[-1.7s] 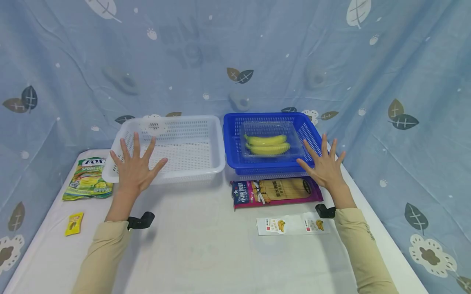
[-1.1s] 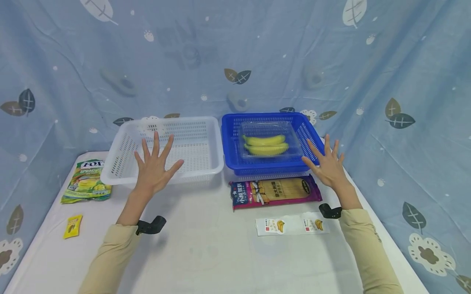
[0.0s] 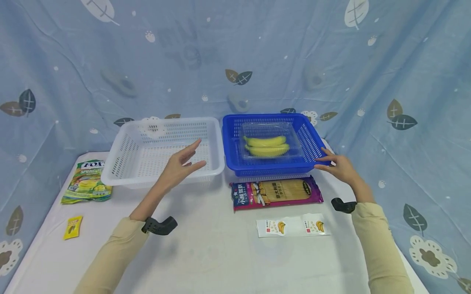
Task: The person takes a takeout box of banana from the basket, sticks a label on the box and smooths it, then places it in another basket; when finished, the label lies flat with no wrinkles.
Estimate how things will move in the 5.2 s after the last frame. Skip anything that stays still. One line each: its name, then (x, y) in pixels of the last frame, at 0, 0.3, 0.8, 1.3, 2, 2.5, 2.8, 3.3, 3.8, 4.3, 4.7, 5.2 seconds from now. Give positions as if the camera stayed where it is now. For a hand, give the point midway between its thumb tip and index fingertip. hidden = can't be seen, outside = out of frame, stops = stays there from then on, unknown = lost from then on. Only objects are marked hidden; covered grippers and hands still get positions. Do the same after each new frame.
left hand: (203, 151) (211, 150) (224, 149) (236, 144) (242, 133) (245, 130) (248, 130) (251, 133) (253, 134) (258, 137) (258, 143) (263, 145)

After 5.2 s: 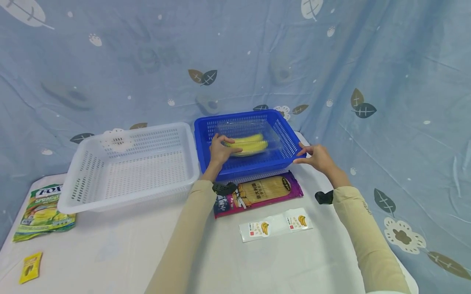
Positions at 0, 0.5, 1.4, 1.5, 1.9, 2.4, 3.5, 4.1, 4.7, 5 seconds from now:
clear plastic box of bananas: (248, 142) (248, 139) (246, 138) (245, 139) (243, 140) (238, 142) (238, 154) (235, 175) (234, 193) (230, 206)
left hand: (239, 147) (236, 144) (229, 143) (228, 143) (224, 144) (218, 146) (211, 164) (203, 194) (202, 223) (196, 240)

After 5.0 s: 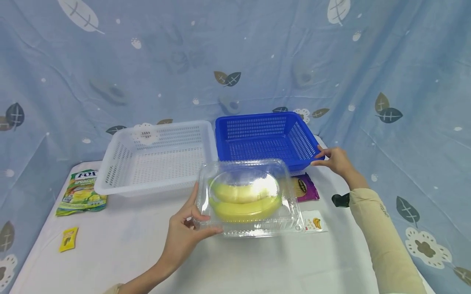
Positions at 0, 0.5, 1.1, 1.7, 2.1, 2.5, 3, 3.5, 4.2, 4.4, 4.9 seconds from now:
clear plastic box of bananas: (247, 198) (237, 211) (221, 220) (201, 221) (186, 222) (178, 222) (169, 222) (171, 220) (169, 218) stops
left hand: (214, 228) (202, 243) (187, 255) (168, 257) (154, 257) (145, 258) (136, 258) (137, 254) (136, 251) (137, 248) (137, 245)

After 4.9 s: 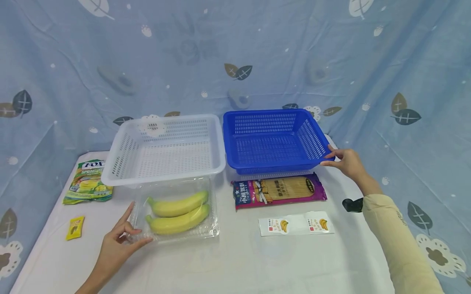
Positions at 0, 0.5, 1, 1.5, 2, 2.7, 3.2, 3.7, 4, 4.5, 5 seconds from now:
left hand: (143, 237) (145, 235) (144, 233) (150, 222) (181, 220) (234, 225) (266, 227) stops
right hand: (326, 163) (326, 162) (326, 159) (334, 158) (339, 173) (327, 199) (322, 206) (320, 212) (317, 215) (312, 220) (304, 226)

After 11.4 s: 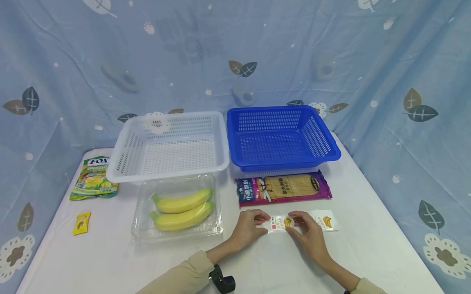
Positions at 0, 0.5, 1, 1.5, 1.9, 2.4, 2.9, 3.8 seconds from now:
white banana label sticker: (282, 223) (282, 224) (281, 224) (281, 223) (289, 219) (293, 211) (288, 211) (274, 208)
left hand: (270, 227) (270, 227) (270, 227) (270, 227) (270, 227) (268, 233) (204, 230) (150, 224)
right hand: (289, 224) (289, 225) (289, 227) (291, 226) (299, 219) (302, 212) (298, 210) (282, 208)

